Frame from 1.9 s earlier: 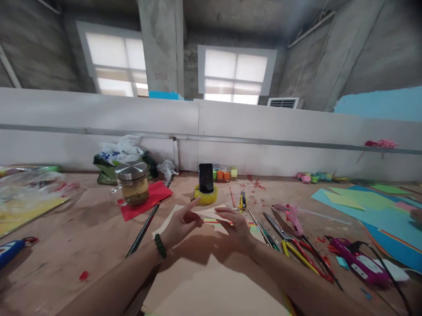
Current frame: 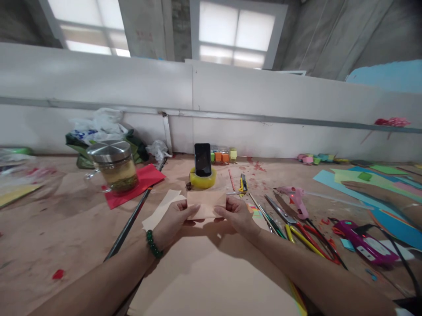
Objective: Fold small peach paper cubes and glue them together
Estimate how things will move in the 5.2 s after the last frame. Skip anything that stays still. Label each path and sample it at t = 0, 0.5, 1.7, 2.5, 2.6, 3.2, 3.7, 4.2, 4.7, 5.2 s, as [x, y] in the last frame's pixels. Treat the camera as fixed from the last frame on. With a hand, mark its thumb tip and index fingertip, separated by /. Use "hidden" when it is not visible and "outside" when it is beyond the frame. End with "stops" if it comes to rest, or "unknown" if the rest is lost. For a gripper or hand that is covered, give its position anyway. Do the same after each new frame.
small folded peach paper: [206, 205] [206, 206] [207, 204] [208, 209] [207, 211] [205, 210] [202, 211] [212, 218] [212, 225] [210, 233]
left hand: [205, 205]/[203, 207] [204, 207]/[204, 211] [206, 206]/[204, 213] [202, 209]/[203, 206] [200, 208]/[202, 202] [201, 207]/[193, 212] [199, 212]/[196, 214] [206, 214]/[207, 227] [208, 217]/[200, 237] [201, 235]/[200, 242]
right hand: [215, 208]/[215, 207] [215, 208]/[214, 207] [218, 203]/[216, 197] [220, 208]/[217, 209] [221, 210]/[217, 209] [221, 215]/[216, 217] [219, 217]/[213, 211] [212, 221]/[211, 224] [211, 229]/[214, 233] [212, 239]/[215, 241]

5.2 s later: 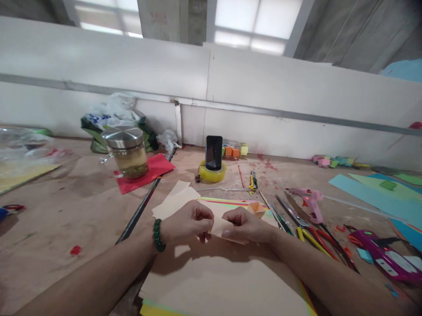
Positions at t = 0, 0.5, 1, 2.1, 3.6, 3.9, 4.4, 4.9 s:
small folded peach paper: [222, 227] [220, 230] [221, 231] [225, 234] [221, 203] [220, 206] [218, 206] [216, 206]
left hand: [213, 228]/[211, 235] [210, 227]/[204, 238] [210, 230]/[207, 240] [221, 235]/[208, 242] [218, 210]/[208, 221] [217, 214]/[206, 223] [216, 213]/[203, 218] [215, 213]/[203, 217]
right hand: [224, 234]/[225, 235] [222, 240]/[225, 238] [224, 244]/[218, 233] [224, 250]/[216, 234] [229, 204]/[226, 202] [231, 199]/[227, 202] [232, 196]/[228, 201] [227, 204]/[226, 195]

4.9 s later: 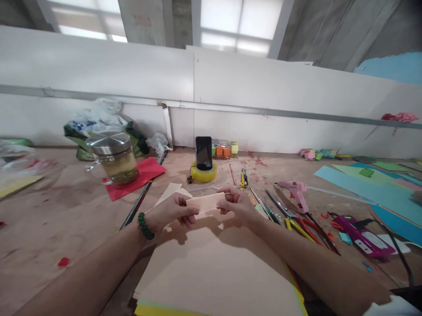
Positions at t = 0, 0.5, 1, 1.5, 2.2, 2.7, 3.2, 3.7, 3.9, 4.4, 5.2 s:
small folded peach paper: [206, 205] [200, 218] [201, 218] [200, 218] [199, 217] [199, 217] [202, 220] [201, 224] [201, 225] stops
left hand: [205, 212]/[194, 217] [208, 224]/[199, 232] [208, 230]/[199, 233] [210, 223]/[201, 232] [211, 223]/[199, 234] [210, 225]/[199, 232] [199, 229]/[199, 221] [194, 235]/[202, 217] [193, 237]/[199, 227] [193, 237]/[197, 242] [190, 242]/[197, 242]
right hand: [216, 202]/[216, 193] [212, 215]/[211, 199] [211, 216]/[209, 201] [210, 215]/[209, 201] [211, 211]/[213, 200] [211, 211]/[213, 200] [213, 216]/[212, 205] [214, 215]/[209, 209] [217, 215]/[208, 207] [218, 215]/[210, 204] [217, 224]/[210, 223]

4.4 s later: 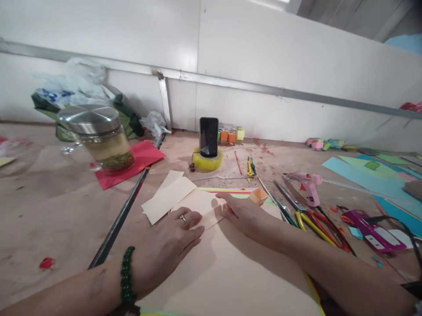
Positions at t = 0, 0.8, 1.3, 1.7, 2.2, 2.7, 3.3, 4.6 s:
left hand: [200, 234]/[203, 238] [197, 239]/[204, 238] [188, 244]/[199, 241] [192, 242]/[198, 242] [195, 245]/[200, 241] [187, 244]/[200, 236] [193, 249]/[195, 250] [197, 256]/[197, 251]
right hand: [226, 208]/[215, 196] [224, 217]/[215, 215] [206, 211]/[220, 214] [201, 216]/[217, 216] [221, 204]/[228, 205] [200, 218]/[210, 216] [217, 206]/[223, 201] [199, 215]/[204, 208]

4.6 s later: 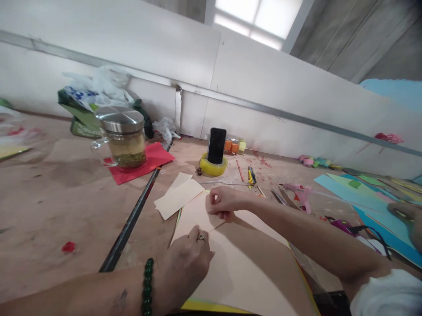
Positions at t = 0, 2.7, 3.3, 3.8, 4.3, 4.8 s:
small folded peach paper: [210, 221] [208, 214] [216, 214] [217, 212] [213, 214] [212, 214]
left hand: [206, 251]/[204, 248] [184, 241]/[193, 232] [206, 246]/[206, 243] [204, 247]/[212, 237] [206, 247]/[212, 234] unknown
right hand: [208, 214]/[213, 208] [220, 209]/[225, 212] [228, 212]/[225, 207] [227, 208]/[225, 206] [218, 210]/[216, 209] [225, 213]/[219, 203]

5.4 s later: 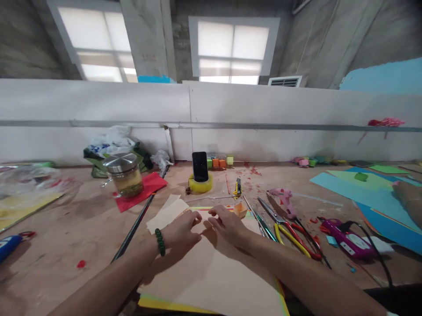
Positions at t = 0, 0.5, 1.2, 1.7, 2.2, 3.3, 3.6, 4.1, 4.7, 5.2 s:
small folded peach paper: [201, 225] [199, 229] [199, 232] [208, 220] [209, 223] [203, 233] [203, 235] [201, 238] [207, 235] [210, 235]
left hand: [196, 234]/[198, 225] [199, 235]/[202, 223] [205, 223]/[196, 234] [203, 220]/[191, 231] [203, 217]/[204, 213] [206, 224]/[208, 231] [212, 227]/[213, 236] [209, 229]/[208, 235] [208, 256]/[206, 265] [205, 258]/[203, 269]
right hand: [211, 218]/[209, 215] [207, 228]/[205, 226] [211, 219]/[209, 210] [219, 207]/[220, 199] [221, 206]/[222, 200] [211, 222]/[209, 210] [211, 217]/[210, 212] [211, 222]/[209, 217] [216, 240]/[219, 237] [223, 231]/[220, 228]

